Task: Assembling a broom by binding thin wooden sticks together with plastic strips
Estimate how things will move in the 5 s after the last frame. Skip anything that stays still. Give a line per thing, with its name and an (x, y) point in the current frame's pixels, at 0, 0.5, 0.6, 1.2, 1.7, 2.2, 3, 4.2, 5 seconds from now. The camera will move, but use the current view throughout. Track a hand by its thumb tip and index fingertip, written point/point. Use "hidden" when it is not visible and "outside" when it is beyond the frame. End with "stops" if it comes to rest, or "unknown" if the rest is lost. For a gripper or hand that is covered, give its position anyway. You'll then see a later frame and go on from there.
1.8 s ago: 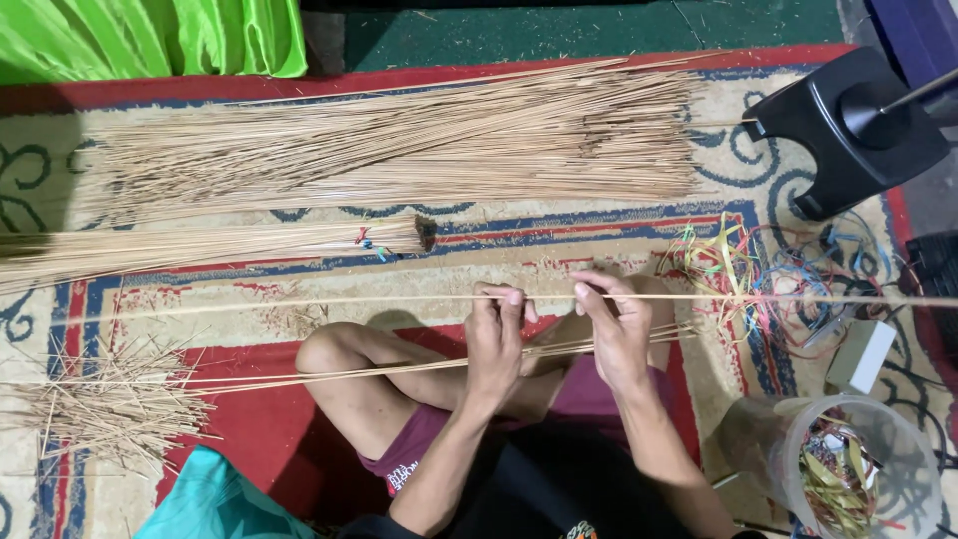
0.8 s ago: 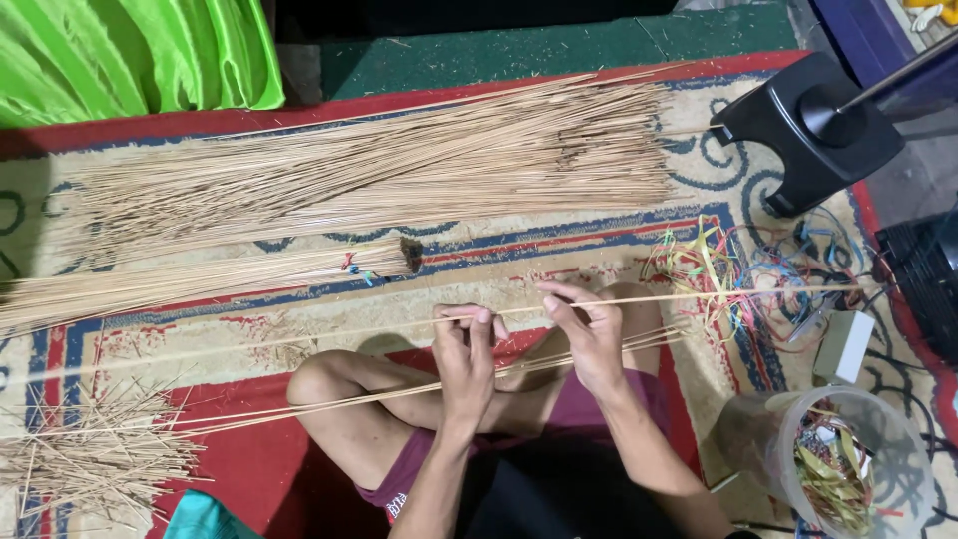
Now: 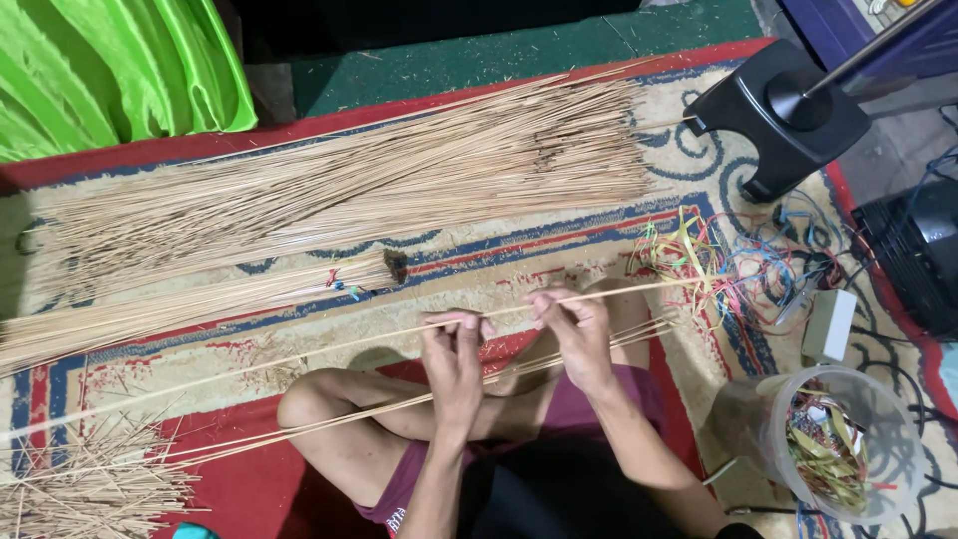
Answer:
thin wooden stick: (353, 343) (329, 348) (332, 346) (312, 358) (295, 343) (282, 383) (271, 353) (344, 418) hidden
left hand: (469, 315)/(471, 314) (482, 320)/(493, 317) (449, 319)/(474, 318) (464, 322)/(480, 320) (472, 313)/(496, 314) (469, 323)/(490, 321) (499, 319)/(472, 318) (465, 379)/(453, 351) (442, 232)/(443, 232)
right hand: (538, 300)/(526, 297) (532, 304)/(521, 312) (543, 299)/(529, 304) (551, 302)/(541, 305) (550, 308)/(532, 318) (567, 299)/(552, 318) (533, 323)/(528, 327) (582, 340)/(586, 327) (508, 216)/(499, 222)

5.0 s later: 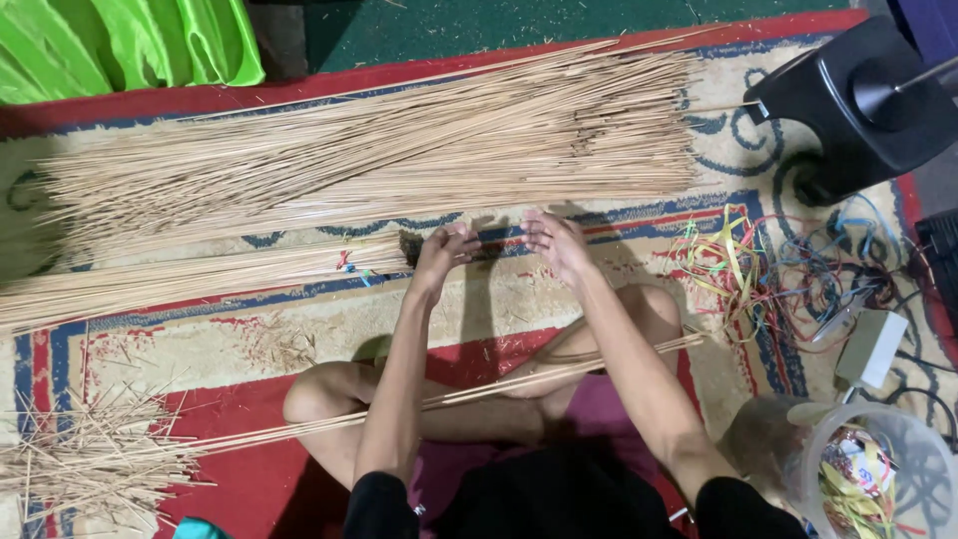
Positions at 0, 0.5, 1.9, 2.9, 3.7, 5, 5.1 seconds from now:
thin wooden stick: hidden hidden (641, 300) (775, 325) (803, 338) (699, 330) (701, 344)
left hand: (465, 228)/(465, 225) (434, 185)/(431, 200) (479, 311)/(501, 335) (443, 334)/(432, 319) (522, 345)/(538, 340) (518, 366)/(536, 369) (483, 366)/(503, 366)
right hand: (538, 211)/(526, 216) (524, 173)/(521, 182) (665, 293)/(652, 293) (634, 307)/(619, 313) (616, 339)/(598, 332) (595, 352)/(579, 374) (603, 347)/(573, 352)

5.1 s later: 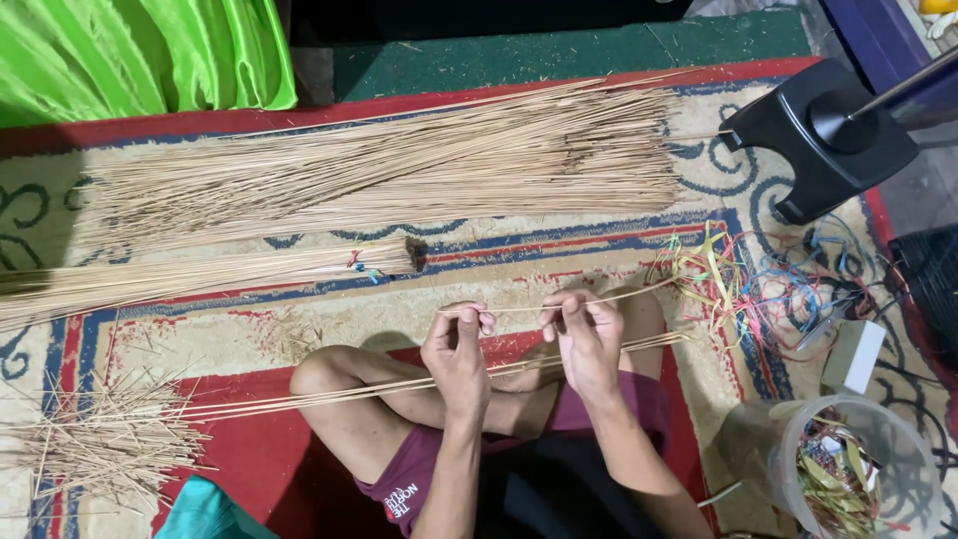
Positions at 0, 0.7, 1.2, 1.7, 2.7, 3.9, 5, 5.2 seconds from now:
thin wooden stick: (651, 287) (641, 301) (610, 319) (664, 307) (556, 309) (420, 322) (340, 328) (323, 343)
left hand: (466, 308)/(483, 309) (493, 309)/(516, 313) (489, 316)/(508, 320) (450, 310)/(479, 318) (463, 309)/(488, 312) (471, 312)/(489, 306) (493, 308)/(513, 305) (500, 308)/(519, 306)
right hand: (570, 296)/(546, 305) (548, 302)/(538, 285) (557, 319)/(538, 315) (573, 302)/(559, 305) (567, 301)/(547, 306) (553, 301)/(556, 278) (550, 297)/(538, 302) (531, 308)/(524, 311)

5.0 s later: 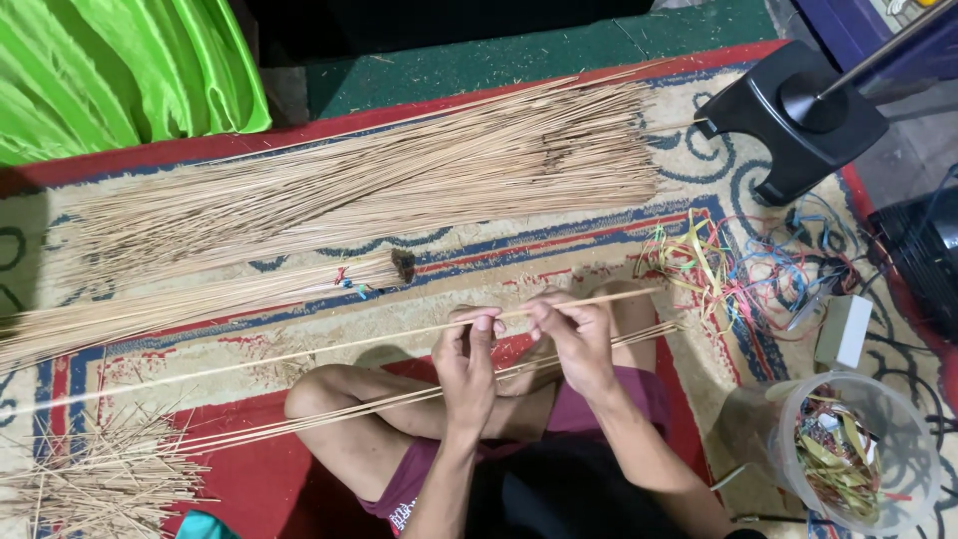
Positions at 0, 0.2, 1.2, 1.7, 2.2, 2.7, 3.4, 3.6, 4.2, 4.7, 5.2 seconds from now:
thin wooden stick: (329, 349) (314, 365) (295, 348) (294, 370) (288, 359) (286, 354) (387, 348) (372, 387) (346, 421) hidden hidden
left hand: (482, 315)/(501, 311) (488, 315)/(507, 312) (474, 317)/(500, 315) (487, 318)/(508, 310) (476, 317)/(496, 312) (488, 318)/(490, 314) (325, 355)/(351, 350) (319, 389)/(348, 407) (411, 371)/(398, 365) (455, 340)/(456, 321) (423, 211)/(434, 228)
right hand: (538, 299)/(527, 305) (520, 312)/(514, 315) (552, 308)/(531, 308) (575, 297)/(541, 319) (556, 309)/(538, 307) (548, 308)/(536, 309) (708, 292)/(711, 291) (699, 308)/(702, 304) (659, 323)/(663, 318) (670, 284)/(663, 275) (499, 202)/(491, 214)

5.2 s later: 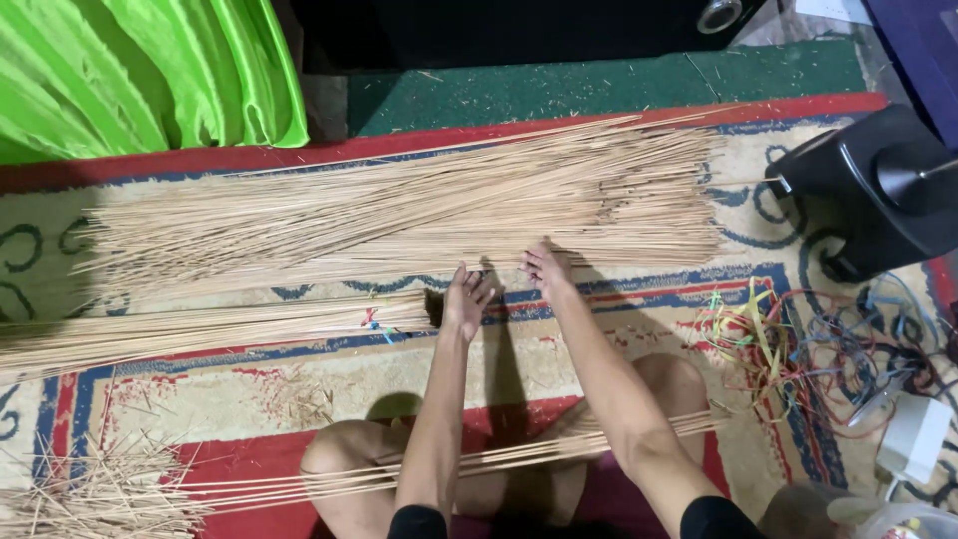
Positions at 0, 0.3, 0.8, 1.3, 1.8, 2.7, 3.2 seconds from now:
thin wooden stick: hidden hidden (697, 308) (759, 378) (756, 410) (762, 430) (754, 434)
left hand: (463, 258)/(469, 270) (463, 259)/(468, 270) (484, 289)/(502, 291) (439, 360)/(459, 357) (466, 389)/(487, 388) (504, 423)/(528, 408) (548, 428)/(554, 446)
right hand: (538, 241)/(527, 250) (556, 250)/(552, 259) (677, 297)/(663, 301) (748, 352)/(744, 345) (665, 372)/(659, 363) (631, 391)/(617, 388) (619, 412)/(609, 404)

